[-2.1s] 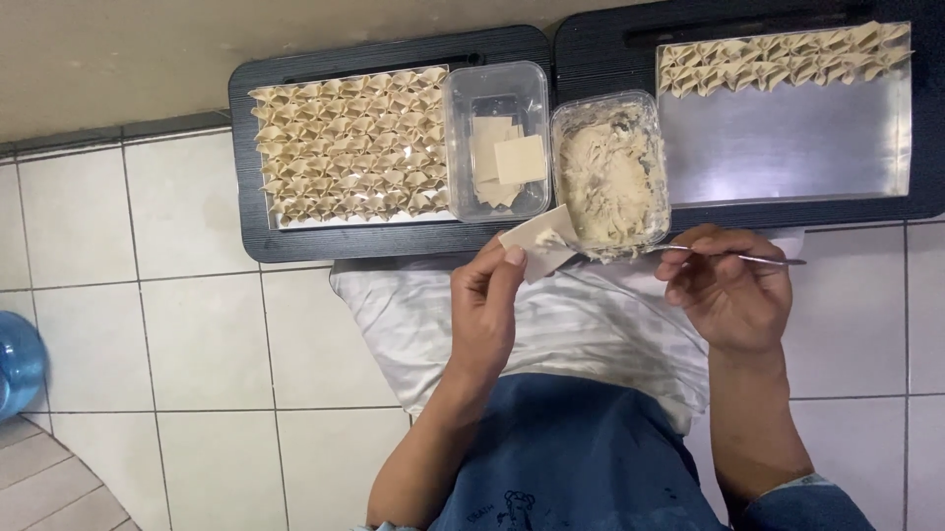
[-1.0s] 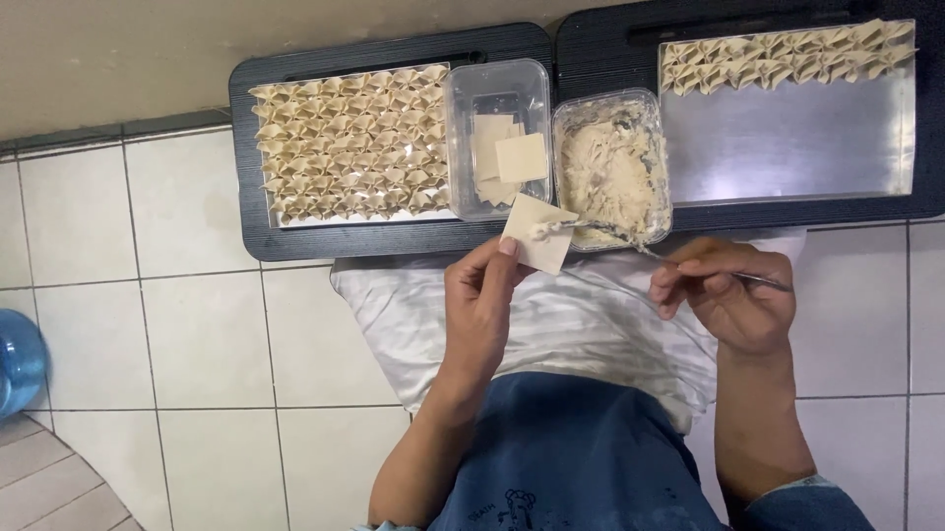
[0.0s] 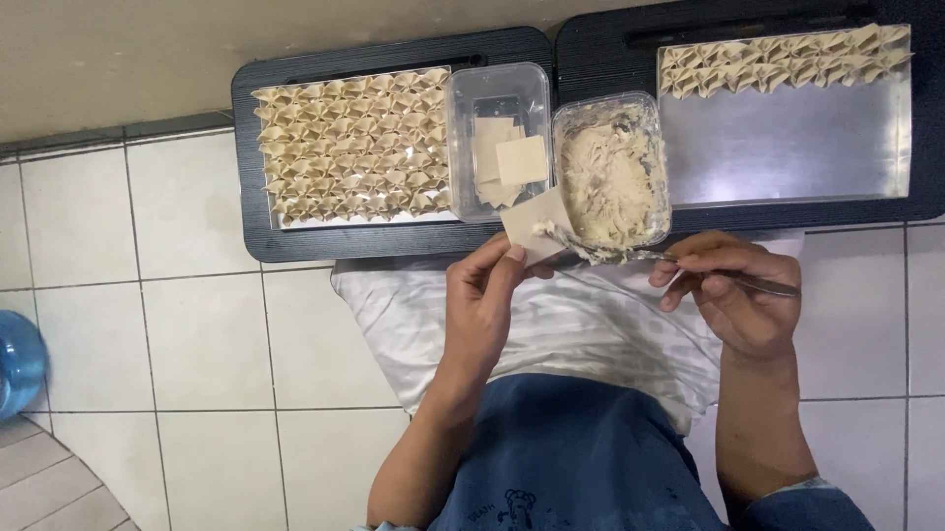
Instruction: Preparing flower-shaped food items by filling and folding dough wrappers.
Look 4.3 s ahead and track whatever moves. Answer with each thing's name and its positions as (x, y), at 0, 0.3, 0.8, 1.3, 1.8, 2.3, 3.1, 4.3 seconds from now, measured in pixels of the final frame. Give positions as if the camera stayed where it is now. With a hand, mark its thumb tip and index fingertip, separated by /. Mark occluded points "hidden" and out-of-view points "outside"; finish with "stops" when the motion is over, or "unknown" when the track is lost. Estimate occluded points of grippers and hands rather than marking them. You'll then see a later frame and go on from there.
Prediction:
metal fork: (673, 260) (675, 261) (668, 274) (658, 271) (658, 263) (676, 259) (670, 257) (677, 267)
left hand: (521, 253)/(547, 242) (508, 241)/(535, 273) (516, 242)/(544, 236) (522, 250)/(556, 239) (512, 247)/(547, 246) (522, 244)/(554, 247) (506, 237)/(541, 227) (517, 233)/(551, 246)
right hand: (710, 280)/(693, 262) (710, 280)/(689, 269) (693, 291)/(676, 273) (699, 291)/(671, 277) (693, 287)/(672, 258) (719, 281)/(698, 261) (694, 281)/(679, 255) (700, 287)/(686, 266)

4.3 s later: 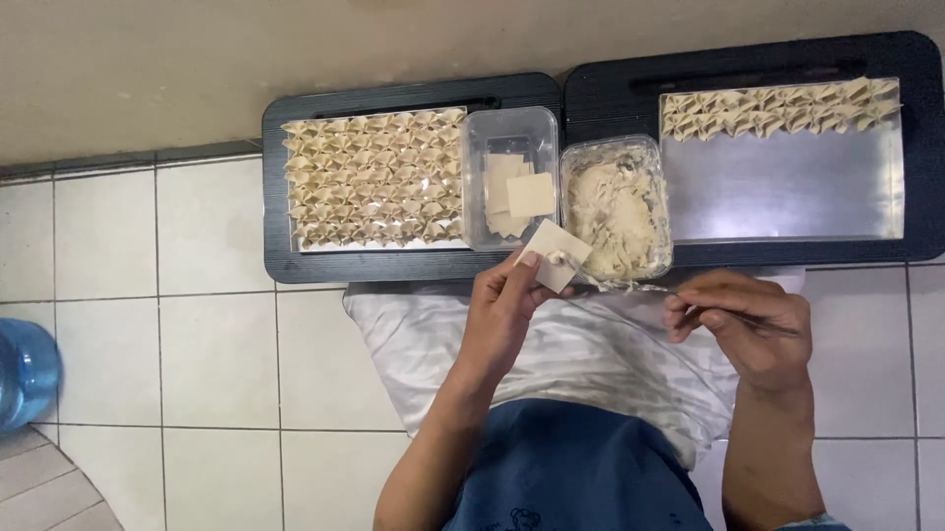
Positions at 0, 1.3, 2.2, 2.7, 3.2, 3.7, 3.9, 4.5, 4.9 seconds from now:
square dough wrapper: (554, 257) (535, 255) (543, 255) (545, 253) (554, 249) (558, 248) (561, 246) (547, 246) (556, 253)
metal fork: (682, 296) (661, 241) (682, 211) (706, 210) (731, 211) (739, 222) (714, 240) (681, 277) (686, 288)
left hand: (531, 259)/(562, 272) (516, 257)/(537, 243) (528, 259)/(549, 249) (530, 258)/(555, 251) (539, 251)/(563, 251) (543, 250)/(566, 264) (543, 248)/(569, 254) (535, 258)/(561, 257) (538, 266)/(568, 259)
right hand: (705, 316)/(690, 295) (656, 241)/(647, 236) (709, 208)/(696, 205) (737, 215)/(726, 207) (766, 216)/(755, 207) (776, 226)/(764, 216) (756, 242)/(742, 229) (712, 293)/(700, 271) (730, 309)/(707, 293)

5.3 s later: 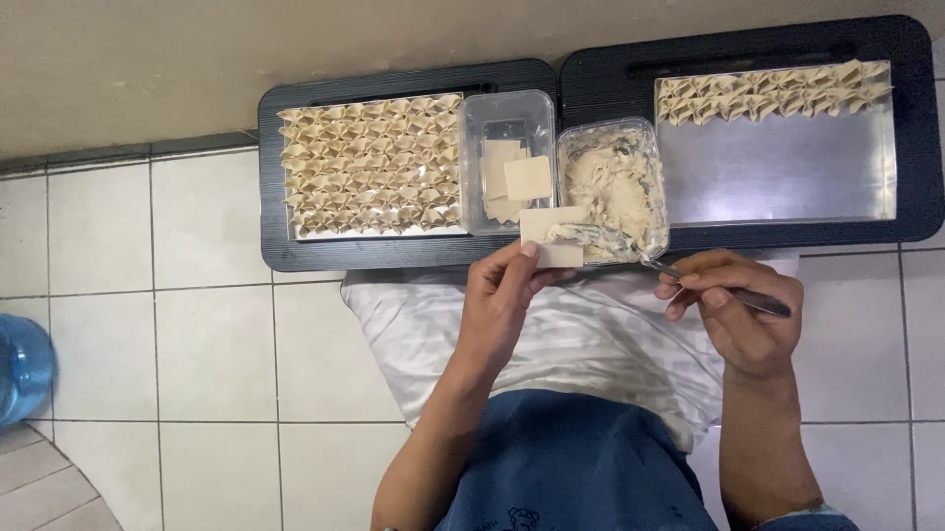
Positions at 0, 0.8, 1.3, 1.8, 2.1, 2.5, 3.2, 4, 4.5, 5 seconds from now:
square dough wrapper: (552, 237) (547, 232) (541, 235) (565, 237) (566, 242) (559, 241) (551, 233) (573, 239) (562, 249) (558, 246)
metal fork: (670, 271) (669, 265) (671, 270) (670, 272) (672, 270) (672, 272) (682, 275) (678, 293) (676, 295) (678, 287)
left hand: (532, 248)/(564, 243) (530, 250)/(559, 241) (519, 246)/(551, 252) (537, 251)/(551, 273) (535, 252)/(563, 256) (526, 254)/(553, 260) (528, 249)/(553, 267) (561, 268)/(566, 239) (521, 246)/(535, 242) (524, 248)/(555, 239)
right hand: (709, 294)/(694, 279) (709, 293)/(689, 271) (704, 292)/(686, 271) (706, 299)/(692, 277) (720, 298)/(696, 275) (714, 301)/(698, 289) (719, 303)/(704, 292) (695, 314)/(686, 287) (705, 318)/(690, 305) (708, 315)/(693, 302)

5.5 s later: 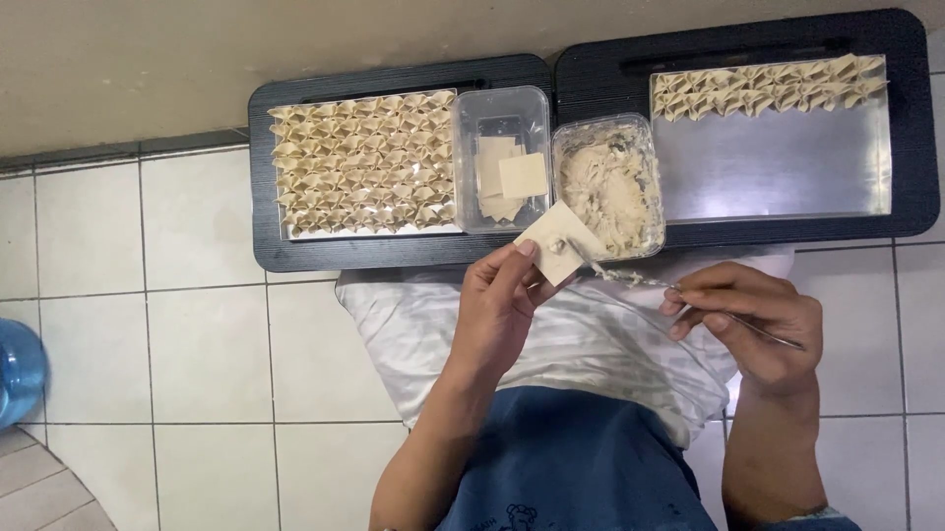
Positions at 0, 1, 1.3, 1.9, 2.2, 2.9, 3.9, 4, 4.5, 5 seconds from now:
square dough wrapper: (560, 243) (538, 236) (531, 243) (526, 250) (525, 249) (527, 250) (553, 252) (558, 250) (556, 248) (552, 245)
metal fork: (682, 292) (740, 249) (691, 242) (668, 237) (678, 236) (678, 220) (682, 240) (685, 241) (689, 253) (669, 269)
left hand: (527, 248)/(550, 254) (512, 241)/(539, 237) (505, 244)/(531, 245) (498, 252)/(517, 239) (496, 252)/(516, 241) (498, 254)/(518, 241) (521, 255)/(538, 251) (532, 251)/(548, 267) (528, 249)/(548, 269) (520, 248)/(548, 251)
right hand: (707, 317)/(690, 299) (759, 262)/(744, 251) (697, 250)/(685, 233) (664, 234)/(649, 234) (679, 232)/(661, 234) (700, 215)/(681, 214) (730, 235)/(708, 231) (726, 235)/(706, 230) (719, 257)/(700, 245) (710, 282)/(685, 273)

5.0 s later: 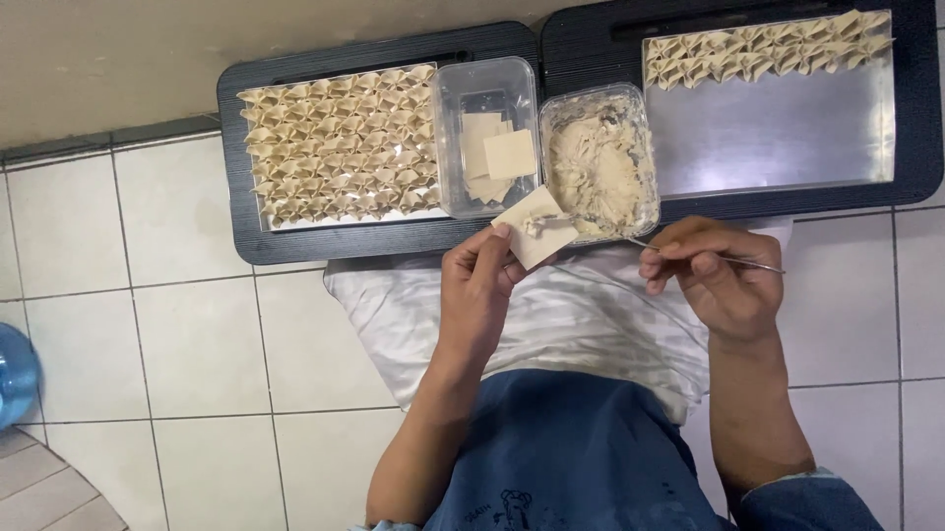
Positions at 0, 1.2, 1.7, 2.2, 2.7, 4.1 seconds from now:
right hand: (700, 260)/(674, 252) (693, 266)/(669, 248) (673, 269)/(660, 241) (685, 284)/(668, 269) (685, 279)/(677, 263) (692, 284)/(674, 271)

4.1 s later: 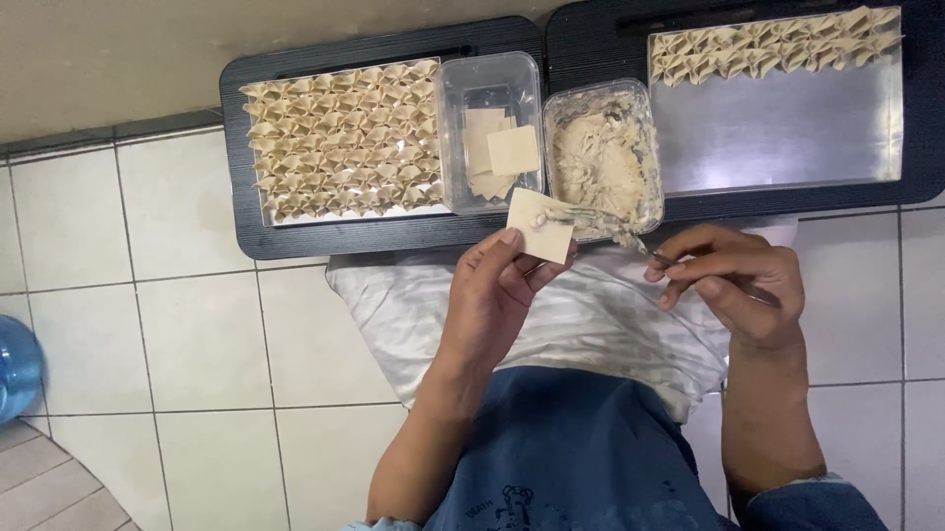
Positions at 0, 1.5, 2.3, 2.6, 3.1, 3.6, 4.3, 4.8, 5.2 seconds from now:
square dough wrapper: (539, 226) (525, 207) (528, 215) (545, 228) (539, 229) (544, 235) (550, 239) (546, 238) (553, 245)
metal fork: (659, 258) (655, 211) (652, 232) stops
left hand: (513, 239)/(550, 230) (497, 222)/(528, 200) (498, 228)/(529, 219) (516, 239)/(550, 225) (511, 246)/(532, 218) (550, 275)/(547, 223) (554, 257)/(554, 237) (554, 256)/(551, 238) (559, 256)/(559, 244)
right hand: (697, 286)/(679, 271) (667, 224)/(661, 204) (711, 233)/(725, 207) (550, 266)/(565, 239) (550, 260)/(563, 255) (555, 238)/(566, 246) (560, 243)/(579, 251) (562, 240)/(578, 251) (567, 244)/(590, 223)

